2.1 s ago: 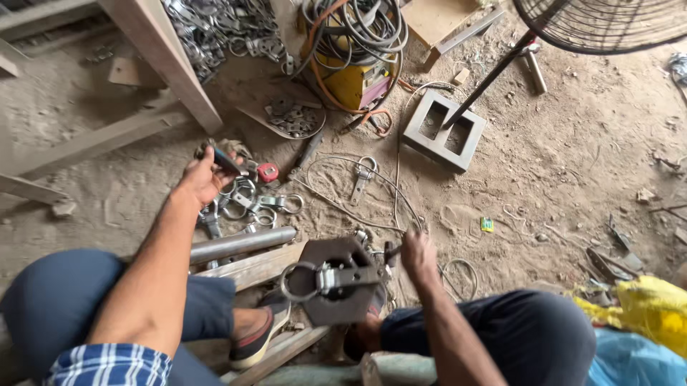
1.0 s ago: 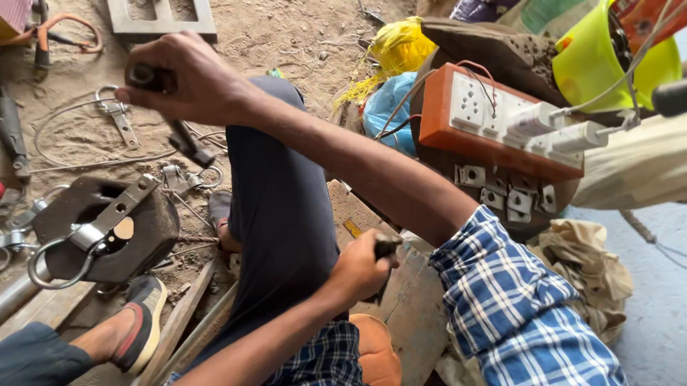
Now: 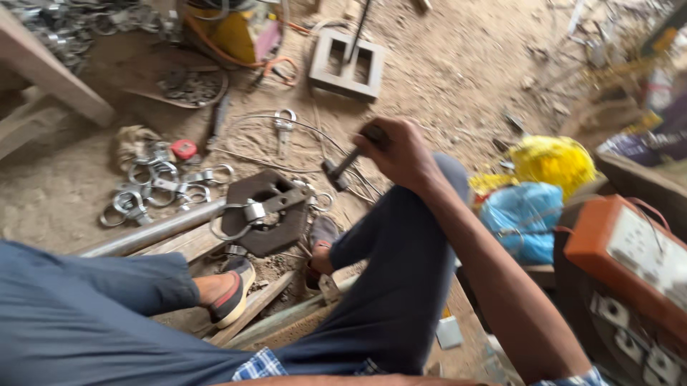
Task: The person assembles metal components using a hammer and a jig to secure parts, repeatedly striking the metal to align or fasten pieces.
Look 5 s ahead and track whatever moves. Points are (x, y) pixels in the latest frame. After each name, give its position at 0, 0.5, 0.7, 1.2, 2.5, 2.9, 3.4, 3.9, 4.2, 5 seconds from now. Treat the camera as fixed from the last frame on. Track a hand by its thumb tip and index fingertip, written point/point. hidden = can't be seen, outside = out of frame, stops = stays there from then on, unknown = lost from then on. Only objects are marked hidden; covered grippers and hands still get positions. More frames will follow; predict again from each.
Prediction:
steel hammer with dark handle: (352, 157) (360, 175) (352, 211) (336, 245) (327, 216) (333, 214) (333, 224) (335, 222) (331, 214) (317, 210)
short steel punch: (381, 312) (326, 294) (316, 257) (321, 267) (234, 250) (221, 231) (220, 220) (225, 226) (228, 231) (208, 231)
metal strap with ring: (258, 211) (258, 211) (258, 211) (258, 211) (268, 222) (265, 214) (268, 217) (271, 216) (274, 214) (257, 211)
left hand: outside (347, 252)/(364, 269) (323, 207)/(346, 213) (348, 275)/(326, 254) (255, 239)/(239, 239) (240, 221)/(226, 233) (239, 210)/(221, 217) (238, 215)/(213, 225) (242, 218)/(220, 229) (222, 218)/(217, 240)
right hand: (356, 141)/(362, 138) (358, 178)/(361, 170) (365, 262)/(377, 249) (337, 254)/(325, 234) (303, 204)/(309, 197) (304, 204)/(320, 197) (315, 207)/(323, 211) (312, 201)/(322, 207) (317, 196)/(324, 202) (301, 193)/(310, 201)

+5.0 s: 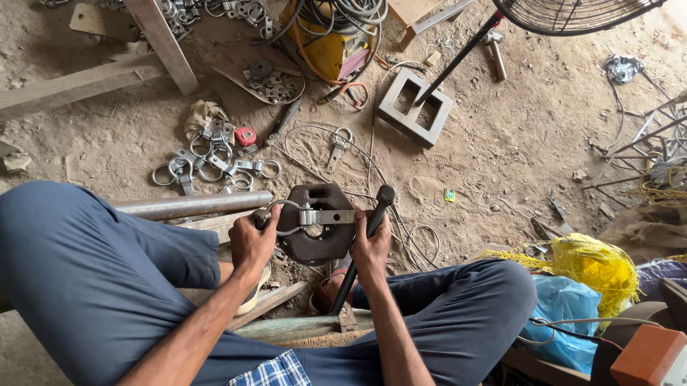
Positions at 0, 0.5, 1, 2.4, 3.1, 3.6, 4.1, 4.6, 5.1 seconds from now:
steel hammer with dark handle: (368, 234) (374, 244) (377, 245) (379, 246) (375, 248) (378, 248) (374, 247) stops
short steel punch: (260, 220) (238, 224) (260, 216) (263, 217) (241, 209) (252, 197) (326, 211) (338, 211) (338, 213)
metal strap with ring: (312, 217) (317, 221) (321, 222) (323, 220) (318, 223) (320, 223) (337, 223) (341, 223) (343, 224)
left hand: (277, 212)/(263, 231) (259, 211)/(263, 221) (283, 213)/(274, 213) (283, 214)/(277, 216) (254, 207)/(255, 197) (243, 191)/(252, 184) (337, 222)/(344, 203) (347, 221)/(349, 208) (351, 222)/(351, 213)
right hand: (360, 214)/(364, 223) (376, 212)/(369, 226) (365, 219)/(372, 232) (374, 217)/(372, 228) (372, 219)/(373, 232) (376, 219)/(373, 231) (375, 215)/(372, 231) (371, 217)/(368, 227) (369, 217)/(364, 226)

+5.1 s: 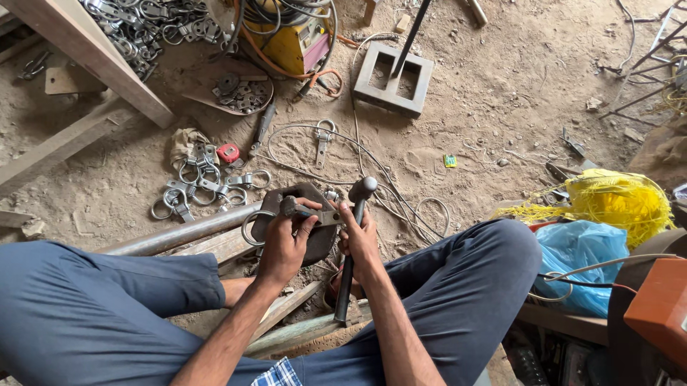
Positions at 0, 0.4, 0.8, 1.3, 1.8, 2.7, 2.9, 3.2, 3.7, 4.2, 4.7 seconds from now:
steel hammer with dark handle: (353, 236) (352, 236) (352, 235) (352, 237) (357, 240) (348, 246) (342, 249) (334, 250) (340, 253) (406, 273) (427, 296)
short steel punch: (301, 210) (302, 211) (304, 210) (315, 213) (323, 213) (322, 214) (321, 214) (318, 217) (314, 218) (333, 217) (296, 197)
metal strap with ring: (318, 219) (319, 217) (317, 217) (267, 225) (256, 227) (170, 244) stops
left hand: (315, 216)/(315, 207) (318, 217)/(317, 208) (321, 217)/(319, 208) (328, 222)/(326, 210) (331, 224)/(327, 212) (328, 225)/(326, 207) (328, 224)/(324, 211) (328, 225)/(324, 211) (324, 226)/(319, 201) (336, 231)/(330, 206) (307, 203)/(311, 197)
right hand: (342, 206)/(342, 215) (342, 206)/(343, 217) (342, 206)/(343, 217) (342, 207)/(342, 217) (346, 207)/(345, 219) (336, 236)/(349, 244) (340, 237)/(344, 257) (323, 249)/(332, 239) (336, 246)/(342, 255) (358, 253)/(367, 258) (438, 275)/(415, 288)

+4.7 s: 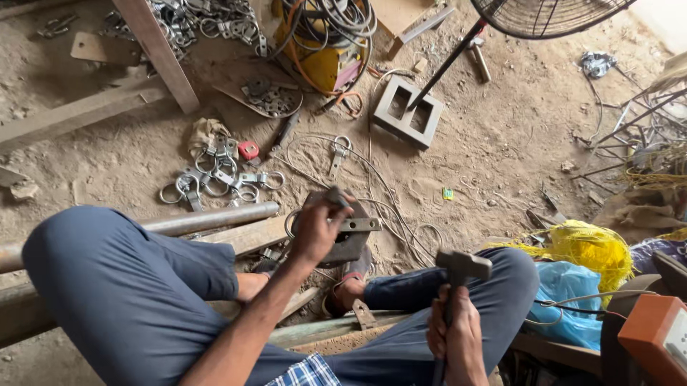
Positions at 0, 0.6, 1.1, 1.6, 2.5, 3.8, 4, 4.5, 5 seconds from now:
steel hammer with dark handle: (452, 306) (453, 314) (453, 311) (453, 310) (396, 260) (453, 321) (451, 316) (452, 317) (436, 291)
short steel punch: (338, 200) (339, 214) (343, 216) (350, 220) (364, 225) (338, 211) (344, 214) (350, 215) (353, 215)
left hand: (350, 207)/(351, 203) (355, 221)/(352, 213) (360, 224)/(358, 215) (365, 227)/(363, 217) (368, 236)/(368, 217) (355, 217)/(352, 209) (360, 220)/(358, 210) (365, 223)/(363, 209) (365, 223)/(363, 212)
right hand: (465, 288)/(440, 298) (467, 298)/(441, 308) (466, 295)/(440, 306) (467, 293)/(440, 305) (389, 256)/(399, 250) (461, 311)/(439, 324) (459, 306)/(438, 321) (458, 308)/(436, 321) (436, 274)/(423, 289)

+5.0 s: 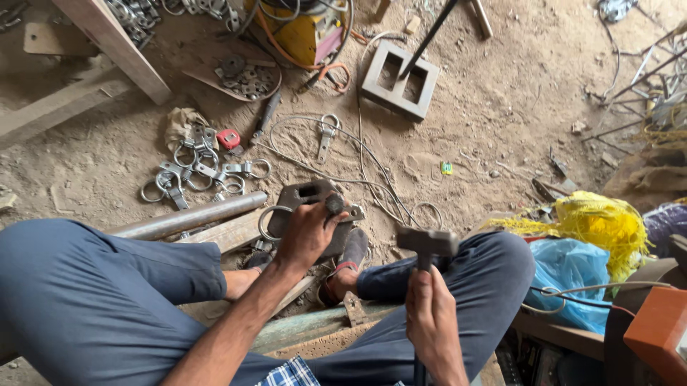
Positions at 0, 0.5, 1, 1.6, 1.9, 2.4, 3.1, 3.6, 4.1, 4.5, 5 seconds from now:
steel hammer with dark handle: (423, 287) (389, 235) (421, 272) (442, 302) (445, 300) (443, 296) stops
short steel punch: (334, 206) (335, 211) (335, 209) (310, 199) (318, 200) (329, 208) (321, 202) (306, 205) (308, 206) stops
left hand: (348, 214)/(345, 203) (345, 215)/(344, 199) (346, 220)/(341, 202) (329, 205)/(327, 196) (336, 210)/(334, 197) (344, 217)/(344, 202) (335, 215)/(335, 209) (321, 213)/(317, 202) (322, 214)/(319, 204) (321, 212)/(318, 202) (328, 215)/(324, 204)
right hand: (423, 269)/(409, 285) (382, 243)/(387, 244) (424, 265)/(410, 276) (449, 287)/(429, 298) (451, 283)/(429, 296) stops

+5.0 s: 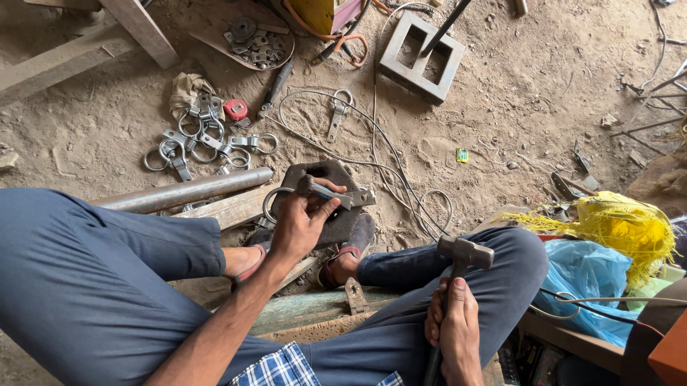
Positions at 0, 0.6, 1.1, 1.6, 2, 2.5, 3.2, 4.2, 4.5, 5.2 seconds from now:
steel hammer with dark handle: (452, 295) (453, 298) (456, 277) stops
short steel punch: (323, 192) (309, 174) (343, 208) (346, 209) (347, 209) (347, 210) (347, 211) (350, 216) (349, 219) (350, 224)
left hand: (339, 202)/(336, 191) (326, 179)/(327, 180) (353, 209)/(351, 199) (351, 208)/(350, 204) (350, 208)/(349, 203) (349, 209)/(348, 205) (346, 210)/(342, 207) (349, 210)/(350, 210) (345, 213)/(345, 213) (340, 212)/(345, 211)
right hand: (461, 277)/(437, 291) (462, 283)/(438, 292) (462, 275)/(445, 275) (459, 278)/(442, 285) stops

